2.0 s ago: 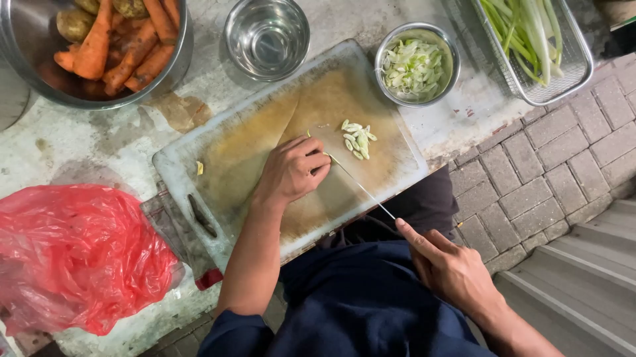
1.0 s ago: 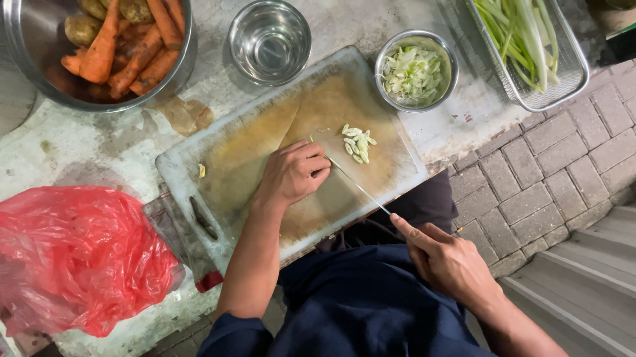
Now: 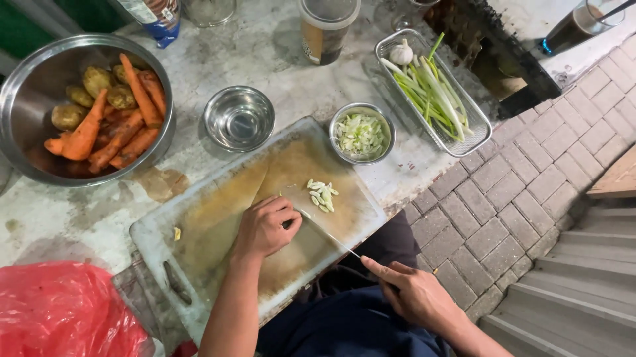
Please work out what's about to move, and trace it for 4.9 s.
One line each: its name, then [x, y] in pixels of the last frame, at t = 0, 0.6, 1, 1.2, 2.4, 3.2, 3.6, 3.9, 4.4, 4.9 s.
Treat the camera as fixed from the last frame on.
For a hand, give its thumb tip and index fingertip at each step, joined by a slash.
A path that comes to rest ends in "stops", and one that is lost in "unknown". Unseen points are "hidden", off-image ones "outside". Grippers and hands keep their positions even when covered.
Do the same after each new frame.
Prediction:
chef's knife with black handle: [349, 250] [359, 243] [360, 240] [371, 239] [409, 243] [368, 234] [348, 228] [341, 226] [361, 203] [380, 169]
pile of sliced spring onion: [322, 194] [322, 194] [322, 194] [322, 194] [322, 194] [319, 193] [319, 193] [322, 191] [347, 159] [365, 125]
short green spring onion stalk: [293, 206] [295, 208] [297, 210] [294, 209] [280, 199] stops
left hand: [293, 213]/[290, 226] [291, 210]/[295, 213] [292, 212]/[295, 214] [297, 211]/[300, 204] [326, 218]/[321, 195] [322, 209]/[308, 174] [323, 207]/[314, 178] [324, 206]/[315, 178] [345, 177]/[342, 145] [377, 148]/[373, 127]
right hand: [383, 283]/[363, 257] [392, 281]/[377, 252] [391, 278]/[377, 254] [394, 274]/[380, 256] [435, 278]/[422, 264] [390, 259]/[380, 235] [367, 253]/[358, 230] [359, 253]/[351, 230] [381, 233]/[373, 207] [391, 197]/[386, 168]

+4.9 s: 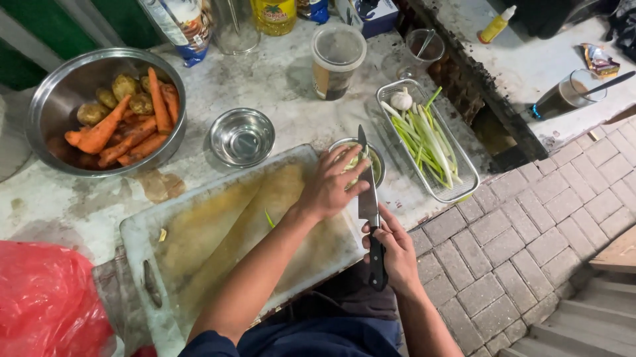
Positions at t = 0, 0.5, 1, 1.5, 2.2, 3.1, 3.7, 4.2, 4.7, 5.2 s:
chef's knife with black handle: [369, 203] [371, 202] [376, 207] [377, 215] [375, 222] [366, 242] [345, 259] [354, 260] [356, 255] [351, 281]
short green spring onion stalk: [269, 219] [269, 219] [269, 219] [269, 219] [269, 219] [275, 226] hidden hidden hidden [297, 228]
left hand: [368, 183]/[368, 164] [376, 195]/[382, 162] [368, 181]/[356, 152] [352, 167]/[346, 170] [371, 184]/[369, 157] [274, 206]/[275, 202] [288, 224]/[285, 228] [298, 208]/[296, 215] [299, 214]/[296, 213] [299, 210]/[292, 219]
right hand: [376, 232]/[375, 204] [382, 231]/[378, 200] [386, 244]/[385, 212] [389, 250]/[387, 216] [390, 255]/[386, 222] [379, 280]/[380, 244] [358, 289]/[352, 256] [366, 288]/[362, 258] [371, 287]/[366, 256] [371, 303]/[361, 271]

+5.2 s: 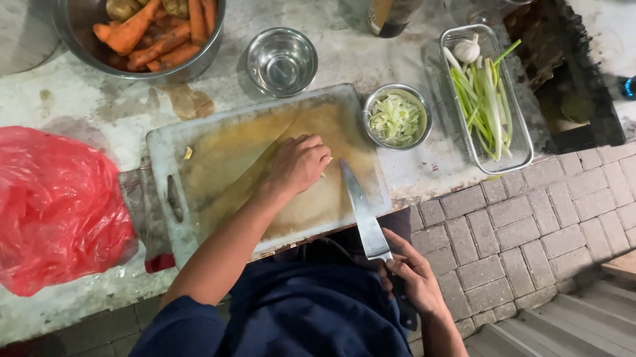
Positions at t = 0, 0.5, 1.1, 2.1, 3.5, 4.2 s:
chef's knife with black handle: [371, 236] [362, 237] [413, 245] [390, 226] [373, 224] [374, 227]
short green spring onion stalk: [322, 174] [322, 174] [322, 174] [333, 168] [333, 158] [333, 158]
left hand: [328, 156]/[319, 165] [327, 155]/[325, 160] [397, 102]/[395, 110] [329, 166]/[328, 168] [330, 165]/[337, 173] [332, 162]/[339, 170]
right hand: [387, 261]/[382, 229] [377, 258]/[371, 227] [424, 276]/[426, 240] [399, 260]/[405, 226] [385, 264]/[384, 234] [389, 269]/[386, 238]

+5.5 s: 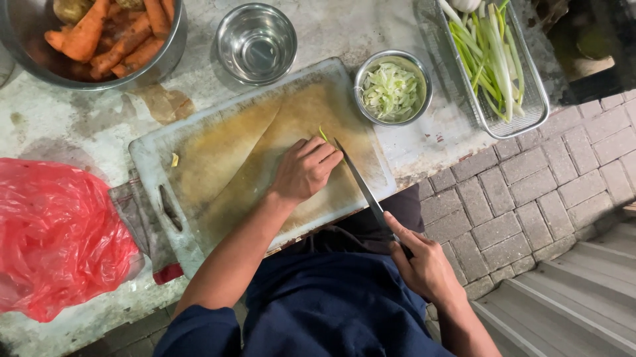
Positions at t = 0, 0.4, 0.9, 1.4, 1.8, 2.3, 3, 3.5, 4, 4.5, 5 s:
chef's knife with black handle: [377, 207] [370, 196] [384, 218] [381, 216] [380, 215] [371, 200] [376, 208] [374, 209] [368, 201] [365, 195] [380, 213]
right hand: [393, 245]/[387, 212] [386, 231]/[375, 199] [405, 258]/[398, 227] [401, 254]/[395, 223] [399, 256]/[394, 224] [387, 237]/[376, 204] [390, 244]/[386, 212] [391, 249]/[385, 217] [385, 240]/[378, 206] [382, 233]/[373, 200] [395, 248]/[390, 216]

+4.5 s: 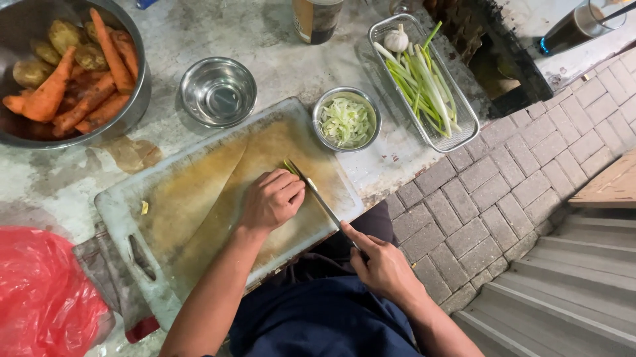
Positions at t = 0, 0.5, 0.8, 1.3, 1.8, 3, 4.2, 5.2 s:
chef's knife with black handle: [335, 219] [350, 234] [350, 233] [351, 226] [348, 231] [345, 220] [342, 228] [352, 236]
right hand: [355, 253]/[343, 222] [369, 265]/[360, 235] [369, 264]/[358, 234] [372, 260]/[362, 229] [369, 265]/[358, 235] [365, 254]/[356, 223] [362, 258]/[348, 225] [373, 268]/[360, 237]

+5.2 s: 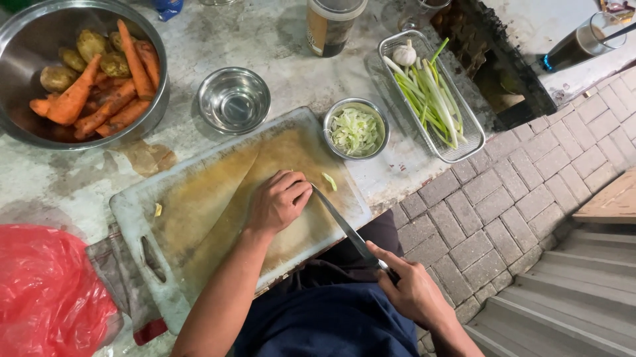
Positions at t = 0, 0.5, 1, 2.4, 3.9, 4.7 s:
left hand: [309, 185]/[308, 189] [306, 185]/[307, 188] [304, 183]/[304, 187] [303, 183]/[303, 189] [303, 183]/[301, 190] [298, 180]/[296, 183]

